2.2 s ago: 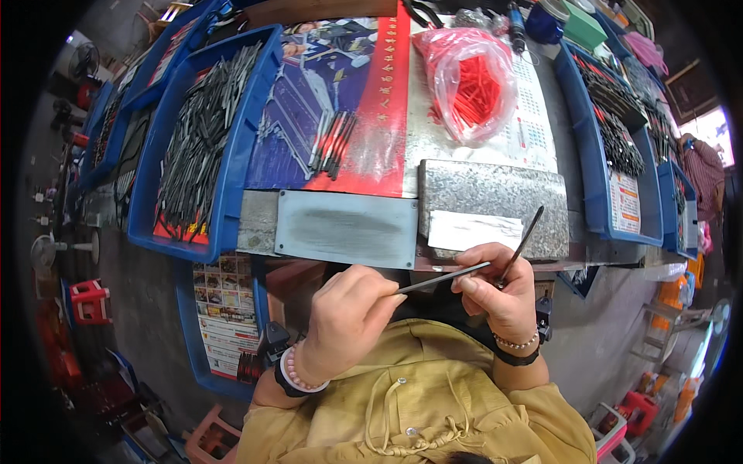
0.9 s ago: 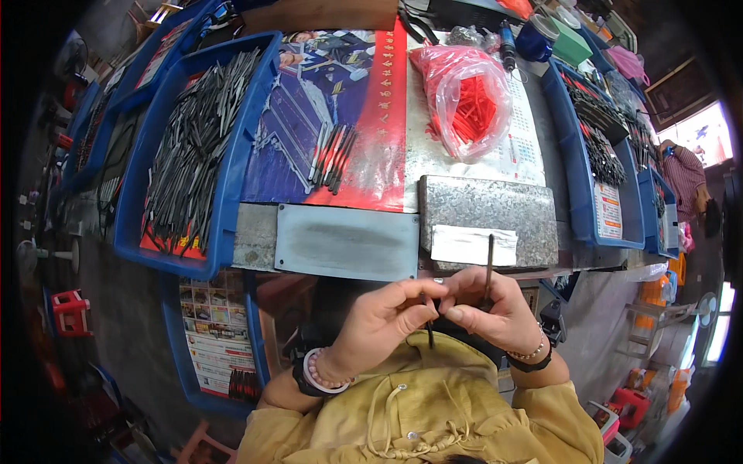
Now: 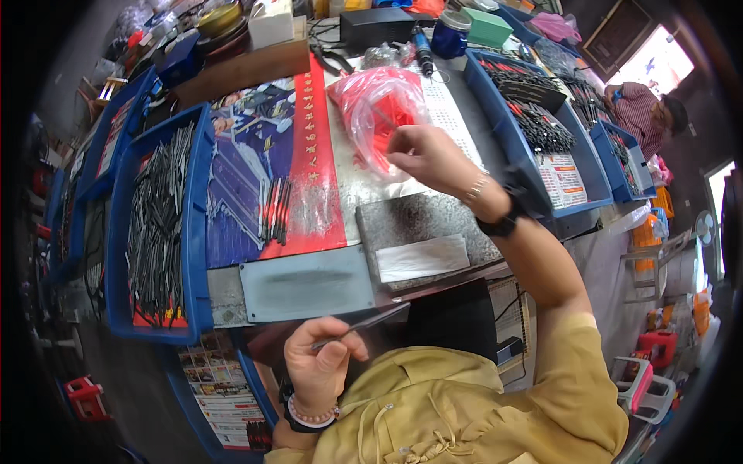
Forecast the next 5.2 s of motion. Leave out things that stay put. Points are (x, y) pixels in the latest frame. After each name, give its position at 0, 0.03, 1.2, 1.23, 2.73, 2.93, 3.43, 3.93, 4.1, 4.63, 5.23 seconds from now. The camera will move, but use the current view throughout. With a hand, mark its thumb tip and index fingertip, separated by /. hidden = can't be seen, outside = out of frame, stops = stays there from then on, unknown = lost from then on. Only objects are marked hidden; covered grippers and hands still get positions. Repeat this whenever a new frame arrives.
black-handled screwdriver: (391, 136) (389, 130) (484, 225) (484, 235) (450, 359) (457, 352) (474, 364) (514, 278) (487, 274) (439, 258) (528, 267)
dark metal tweezers: (362, 325) (362, 326) (377, 332) (382, 334) (393, 332) (397, 334) (418, 342) (373, 281) (376, 283) (376, 284) (414, 259)
red plastic sleeve: hidden hidden (420, 233) (420, 247) (396, 329) (399, 332) (418, 341) (378, 278) (383, 280) (380, 282) (421, 256)
left hand: (334, 348)/(338, 324) (331, 350)/(336, 325) (350, 324)/(358, 315) (357, 321)/(361, 311) (373, 316)/(387, 313) (375, 318)/(390, 316) (401, 341)/(413, 338) (361, 283)/(366, 291) (364, 285)/(362, 295) (365, 284)/(366, 294) (395, 275)/(400, 257)
right hand: (399, 161)/(401, 159) (390, 159)/(394, 158) (452, 244)/(441, 235) (451, 260)/(440, 251) (420, 353)/(409, 335) (425, 355)/(415, 339) (454, 348)/(439, 335) (493, 276)/(466, 270) (489, 267)/(452, 273) (418, 251)/(412, 249) (538, 256)/(493, 250)

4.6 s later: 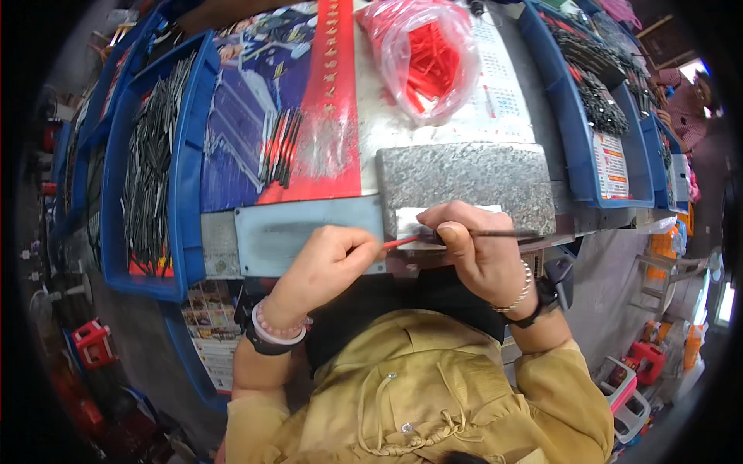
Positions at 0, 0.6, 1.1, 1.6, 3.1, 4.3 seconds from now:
black-handled screwdriver: (474, 234) (573, 268) (502, 232) (515, 285) (545, 250) (498, 258)
dark metal tweezers: (390, 245) (441, 224) (417, 233) (414, 233) (421, 231) (427, 293)
red plastic sleeve: (396, 242) (449, 222) (426, 229) (421, 231) (433, 229) (423, 296)
left hand: (378, 243)/(378, 254) (415, 239)/(424, 220) (402, 241)/(406, 232) (400, 238)/(399, 239) (395, 236)/(398, 237) (400, 306)/(408, 296)
right hand: (450, 223)/(442, 216) (588, 261)/(537, 235) (463, 218)/(458, 220) (440, 246)/(436, 228) (512, 222)/(482, 214) (440, 288)/(444, 271)

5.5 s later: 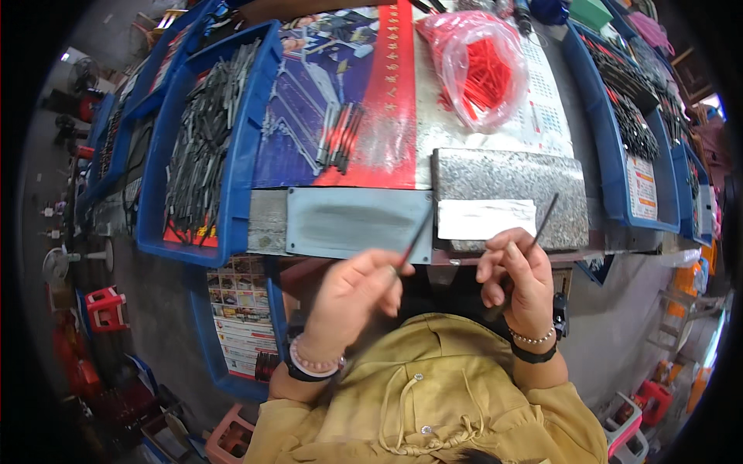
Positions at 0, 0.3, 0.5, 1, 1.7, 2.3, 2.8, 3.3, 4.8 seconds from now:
black-handled screwdriver: (531, 246) (531, 258) (531, 274) (528, 278) (497, 296) (502, 277) (516, 270) (538, 277) (583, 263)
dark metal tweezers: (406, 258) (317, 140) (322, 132) stops
red plastic sleeve: (406, 258) (317, 140) (322, 132) stops
dark metal tweezers: hidden hidden hidden hidden hidden hidden (468, 302) (480, 302) (512, 270)
left hand: (386, 267)/(403, 263) (307, 154)/(306, 153) (309, 139)/(307, 145) (223, 203)/(219, 198) (208, 212)/(195, 214) (188, 221)/(170, 204) (428, 323)/(437, 311) unknown
right hand: (508, 244)/(491, 247) (495, 265)/(488, 265) (496, 278)/(490, 277) (491, 284)/(487, 285) (470, 312)/(470, 307) (473, 293)/(472, 289) (464, 303)/(459, 293) (491, 297)/(489, 292) (542, 265)/(534, 267)

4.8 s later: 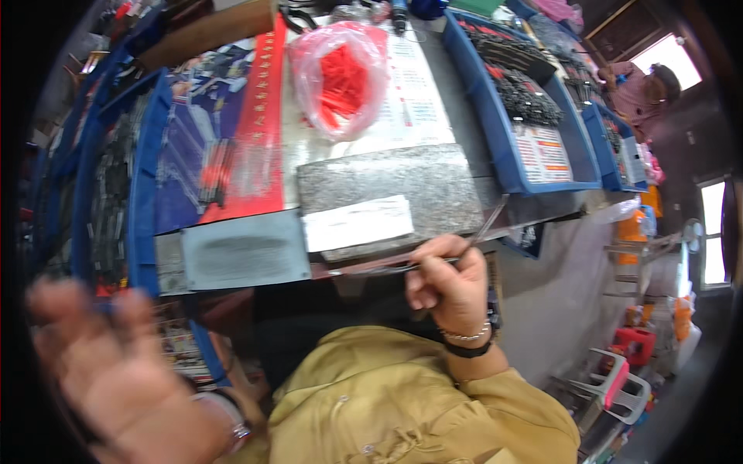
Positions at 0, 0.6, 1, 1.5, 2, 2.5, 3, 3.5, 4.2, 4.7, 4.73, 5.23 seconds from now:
black-handled screwdriver: (470, 245) (452, 244) (350, 92) (346, 88) (425, 188) (399, 287) (396, 322) (390, 349) (406, 339) (451, 257) (450, 258) (407, 227)
dark metal tweezers: (389, 268) (343, 277) (335, 297) (324, 301) (330, 286) (341, 307) (334, 301) (334, 303) (349, 314) (315, 254) stops
red plastic sleeve: hidden hidden hidden hidden (360, 200) (341, 293) (334, 291) (337, 302) (349, 312) (322, 251) stops
right hand: (422, 257)/(413, 260) (396, 249)/(392, 244) (348, 116)/(353, 114) (343, 112)/(351, 111) (376, 211)/(365, 195) (360, 306)/(349, 288) (362, 318)/(345, 296) (367, 335)/(344, 312) (387, 320)/(377, 304) (436, 240)/(386, 228) (408, 237)/(372, 226) (377, 216)/(363, 222)

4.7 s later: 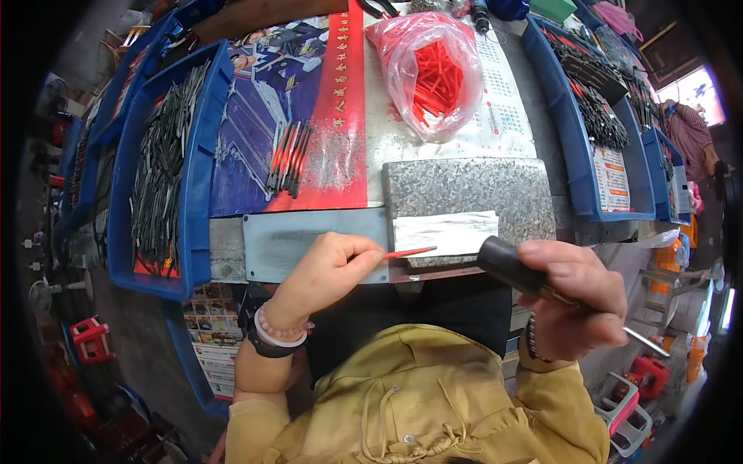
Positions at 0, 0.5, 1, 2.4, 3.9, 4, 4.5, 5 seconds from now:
black-handled screwdriver: (563, 297) (501, 246) (560, 274) (537, 255) (514, 276) (516, 280) (507, 286) (501, 284)
dark metal tweezers: (392, 255) (393, 255) (437, 236) (427, 244) (431, 314) (433, 316) (422, 322) (421, 319)
red plastic sleeve: (401, 253) (399, 254) (446, 235) (439, 241) (431, 314) (433, 316) (424, 322) (425, 318)
left hand: (378, 255)/(379, 264) (377, 256)/(381, 263) (420, 244)/(424, 232) (406, 250)/(408, 250) (380, 325)/(382, 321) (382, 326)/(384, 320) (398, 331)/(409, 325) (388, 328)/(406, 320)
right hand: (531, 272)/(491, 252) (475, 232)/(455, 233) (584, 279)/(528, 246) (528, 240)/(488, 225) (462, 296)/(461, 289) (462, 300)/(462, 291) (447, 308)/(451, 298) (444, 304)/(448, 294)

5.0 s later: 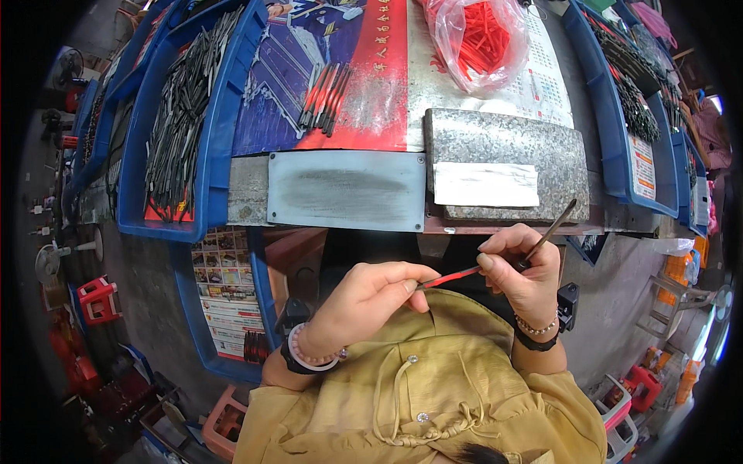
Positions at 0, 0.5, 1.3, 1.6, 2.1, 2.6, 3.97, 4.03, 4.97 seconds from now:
black-handled screwdriver: (539, 246) (533, 243) (530, 241) (573, 224) (584, 221) (574, 249) (543, 261) (539, 263) hidden
dark metal tweezers: (453, 276) (448, 279) (449, 275) (487, 232) (490, 196) (483, 195) hidden hidden hidden
red plastic sleeve: (457, 275) (449, 278) (452, 274) (487, 233) (498, 196) (488, 194) hidden hidden hidden
left hand: (417, 282)/(436, 277) (417, 291)/(435, 283) (427, 282)/(441, 273) (451, 241)/(454, 227) (461, 203)/(471, 193) (457, 206)/(458, 203) outside unknown
right hand: (478, 261)/(483, 251) (473, 257)/(477, 249) (476, 253)/(480, 246) (531, 218)/(531, 211) (596, 215)/(544, 187) (502, 193)/(504, 185) (534, 257)/(507, 255) (526, 259)/(499, 258) (484, 288)/(473, 289)

